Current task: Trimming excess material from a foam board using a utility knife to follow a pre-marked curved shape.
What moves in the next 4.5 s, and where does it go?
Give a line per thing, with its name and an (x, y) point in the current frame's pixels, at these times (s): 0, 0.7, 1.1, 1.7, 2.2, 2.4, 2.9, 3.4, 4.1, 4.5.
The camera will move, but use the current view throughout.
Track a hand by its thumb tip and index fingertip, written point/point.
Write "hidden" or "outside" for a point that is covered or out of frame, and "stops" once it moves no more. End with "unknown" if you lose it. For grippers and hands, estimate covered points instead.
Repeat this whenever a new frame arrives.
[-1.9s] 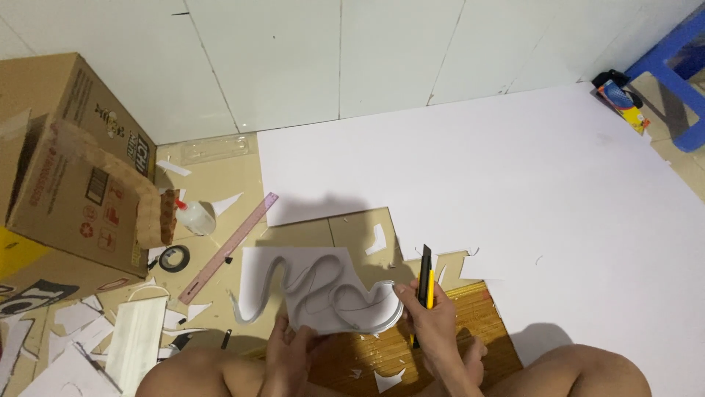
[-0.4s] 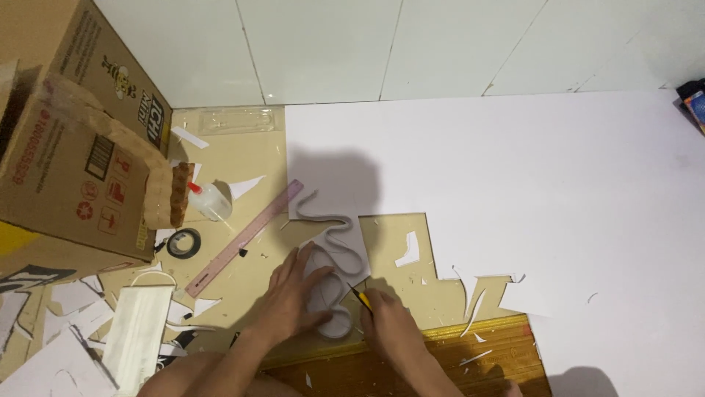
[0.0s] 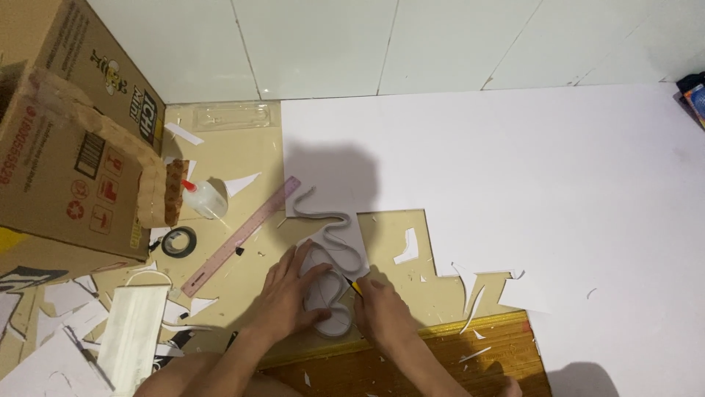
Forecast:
yellow and black utility knife: (357, 288) (357, 292) (357, 299) (355, 292) (355, 292) (354, 290) (353, 293) (358, 311) (349, 319) (345, 325)
right hand: (361, 298)/(358, 296) (362, 302)/(360, 309) (359, 312)/(361, 314) (358, 302)/(360, 307) (357, 301)/(361, 306) (359, 301)/(363, 303) (357, 304)/(361, 307) (355, 309)/(357, 318) (347, 317)/(350, 326) (338, 317)/(342, 333)

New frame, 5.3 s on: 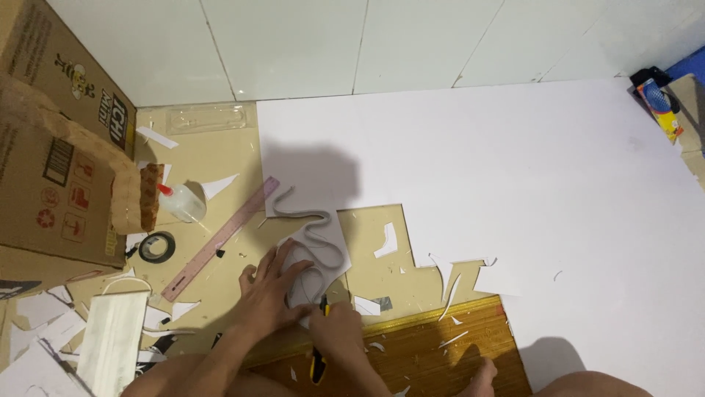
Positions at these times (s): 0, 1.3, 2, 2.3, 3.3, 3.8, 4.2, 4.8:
yellow and black utility knife: (322, 334) (315, 332) (278, 325) (273, 326) (282, 328) (293, 334) (309, 320) (316, 310)
left hand: (313, 312)/(308, 265) (270, 279)/(268, 251) (275, 309)/(280, 265) (277, 312)/(283, 273) stops
right hand: (318, 311)/(325, 322) (324, 345)/(320, 314) (304, 326)/(304, 315) (301, 323)/(303, 318) (311, 326)/(313, 322) (321, 328)/(317, 319) (334, 321)/(324, 307) (337, 307)/(329, 302)

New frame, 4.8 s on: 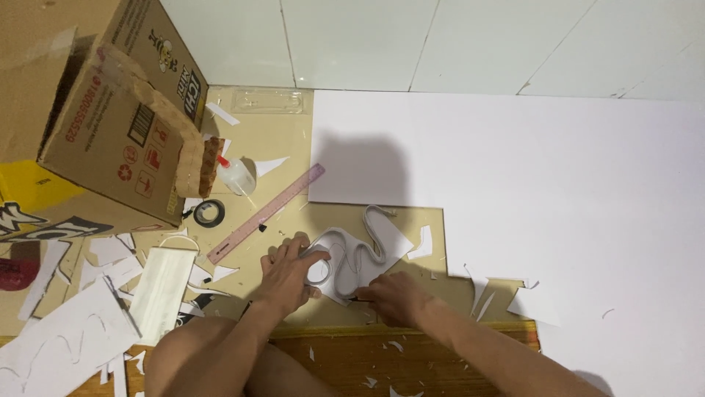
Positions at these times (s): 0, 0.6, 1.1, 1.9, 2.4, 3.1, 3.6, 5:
white foam board piece with curved strips: (348, 259) (348, 261) (349, 262) (363, 255) (359, 265) (375, 256) (336, 247) (341, 262)
yellow and black utility knife: (359, 298) (394, 283) (408, 264) (472, 391) outside stops
left hand: (313, 294)/(327, 259) (317, 293)/(329, 262) (318, 293)/(331, 262) (363, 278)/(337, 218) (372, 268)/(327, 235) (351, 252)/(341, 243) (315, 266)/(307, 254) (331, 301)/(316, 281)
right hand: (372, 302)/(364, 295) (380, 292)/(371, 293) (387, 282)/(380, 285) (390, 365)/(393, 334) (366, 306)/(359, 299) (396, 285)/(399, 260) (461, 286)/(462, 274) (449, 380)/(437, 359)

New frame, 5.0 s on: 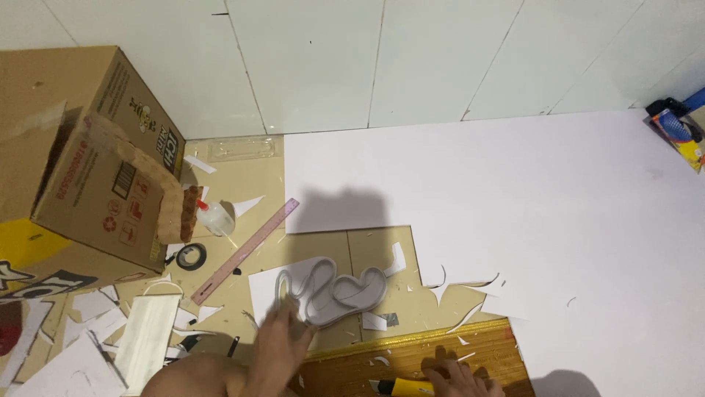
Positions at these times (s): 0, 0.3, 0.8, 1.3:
left hand: (311, 331)/(295, 314) (310, 342)/(296, 271) (320, 332)/(307, 270) (342, 320)/(305, 272)

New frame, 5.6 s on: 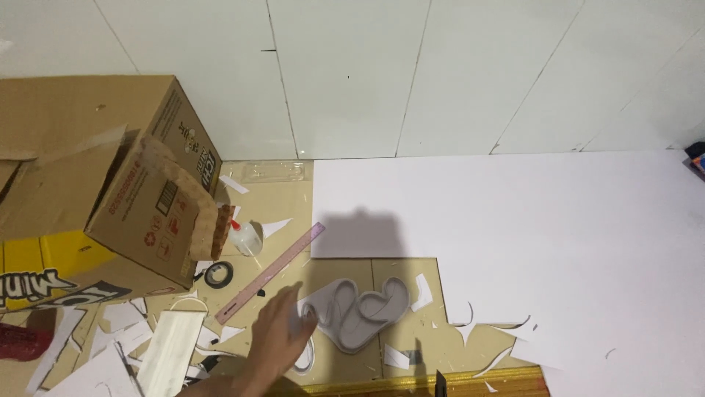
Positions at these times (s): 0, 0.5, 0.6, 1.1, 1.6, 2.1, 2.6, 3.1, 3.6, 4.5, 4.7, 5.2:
white foam board piece with curved strips: (347, 315) (341, 308) (340, 303) (360, 310) (366, 310) (373, 313) (377, 311) stops
yellow and black utility knife: hidden hidden hidden (392, 356) (395, 345) (390, 313) (374, 307) (373, 304) (371, 304) (368, 302) (370, 304) (374, 307)
left hand: (316, 324)/(302, 291) (327, 336)/(310, 305) (331, 334)/(313, 304) (357, 344)/(326, 302) (355, 337)/(333, 296) (348, 323)/(353, 292) (357, 301)/(354, 296) stops

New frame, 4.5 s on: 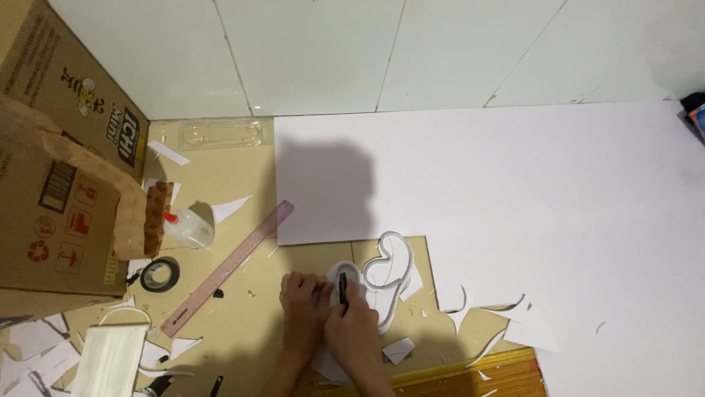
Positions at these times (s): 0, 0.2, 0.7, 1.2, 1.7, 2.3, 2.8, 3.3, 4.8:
yellow and black utility knife: (343, 291) (346, 294) (350, 297) (349, 303) (352, 310) (354, 319) (355, 326) (355, 331) (346, 343)
right hand: (343, 310)/(347, 286) (347, 312)/(350, 288) (358, 319)/(352, 290) (363, 328)/(354, 296) (364, 337)/(358, 302) (363, 351)/(359, 314) (357, 363)/(360, 322) (355, 368)/(361, 326) (331, 370)/(356, 340)

